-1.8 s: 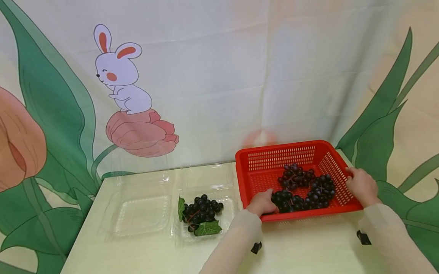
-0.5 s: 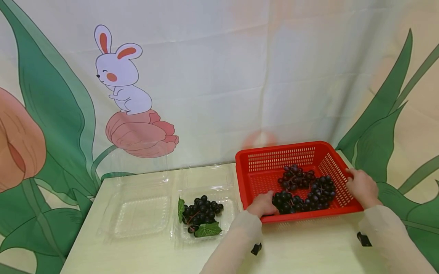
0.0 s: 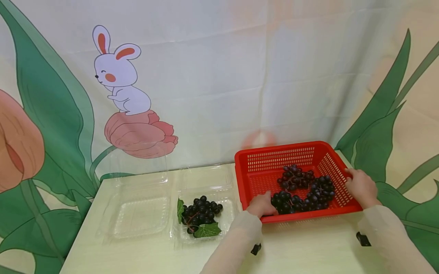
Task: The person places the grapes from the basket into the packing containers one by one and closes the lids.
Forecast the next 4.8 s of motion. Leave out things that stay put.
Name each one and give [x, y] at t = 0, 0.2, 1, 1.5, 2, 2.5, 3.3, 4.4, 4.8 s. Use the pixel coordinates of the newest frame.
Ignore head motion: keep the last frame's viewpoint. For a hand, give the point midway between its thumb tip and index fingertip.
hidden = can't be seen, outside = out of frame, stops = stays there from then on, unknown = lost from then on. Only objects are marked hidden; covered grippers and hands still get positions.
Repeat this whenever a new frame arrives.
bunch of black grapes: [284, 203] [284, 203] [284, 203] [284, 202] [284, 196] [283, 189] [259, 172] [212, 185] [209, 191]
left hand: [264, 195] [264, 196] [268, 193] [270, 191] [274, 186] [272, 179] [246, 165] [203, 178] [202, 182]

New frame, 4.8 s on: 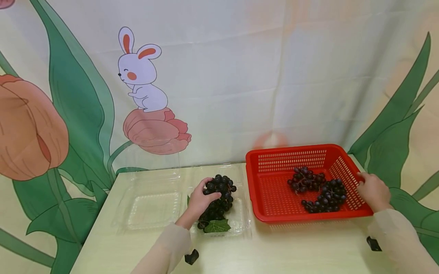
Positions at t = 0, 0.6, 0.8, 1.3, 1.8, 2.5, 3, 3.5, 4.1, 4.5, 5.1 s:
bunch of black grapes: [220, 188] [227, 192] [228, 192] [231, 196] [232, 199] [234, 203] [233, 204] [234, 204] [234, 207] stops
left hand: [213, 180] [220, 183] [221, 184] [225, 191] [228, 197] [233, 206] [231, 209] [229, 210] [230, 196] [237, 191] [236, 191]

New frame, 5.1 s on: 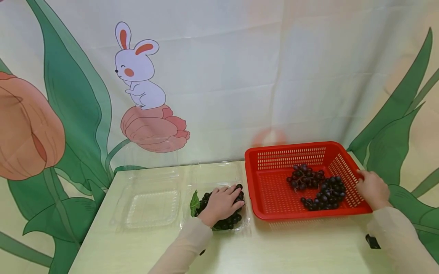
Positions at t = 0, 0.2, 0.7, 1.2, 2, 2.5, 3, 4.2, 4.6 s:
left hand: [235, 189] [235, 188] [232, 189] [211, 177] [192, 174] [195, 182] [200, 188] [195, 190] [195, 190]
right hand: [339, 171] [339, 171] [339, 171] [332, 167] [251, 163] [229, 176] [223, 178] [228, 176] [229, 172]

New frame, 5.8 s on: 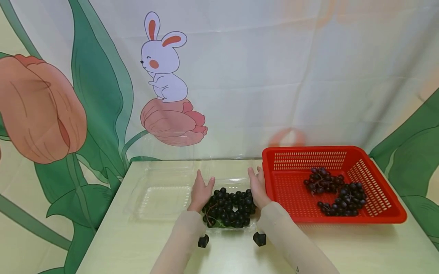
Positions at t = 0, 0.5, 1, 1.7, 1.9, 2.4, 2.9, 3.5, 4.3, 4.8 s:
left hand: [203, 170] [201, 169] [201, 170] [196, 170] [193, 172] [188, 171] [187, 175] [192, 184] [193, 194] [195, 199]
right hand: [246, 163] [246, 163] [246, 162] [250, 160] [247, 163] [248, 164] [245, 171] [245, 176] [246, 187] [246, 193]

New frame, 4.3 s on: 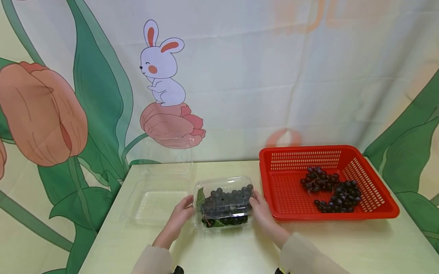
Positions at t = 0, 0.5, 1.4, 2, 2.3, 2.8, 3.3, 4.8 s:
left hand: [192, 195] [194, 200] [194, 204] [195, 205] [194, 205] stops
right hand: [244, 187] [244, 193] [245, 197] [246, 199] [247, 201] [248, 200] [247, 199] [248, 204]

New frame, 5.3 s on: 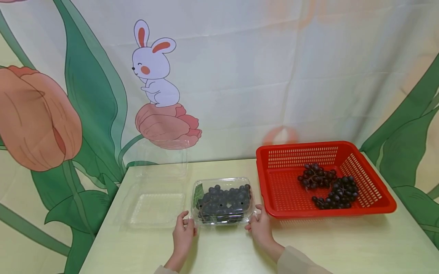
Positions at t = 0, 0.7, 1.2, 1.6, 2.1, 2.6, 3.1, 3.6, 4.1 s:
right hand: [245, 203] [245, 203] [244, 201] [244, 200] [238, 205] [236, 199] [247, 191] [281, 173] [309, 167]

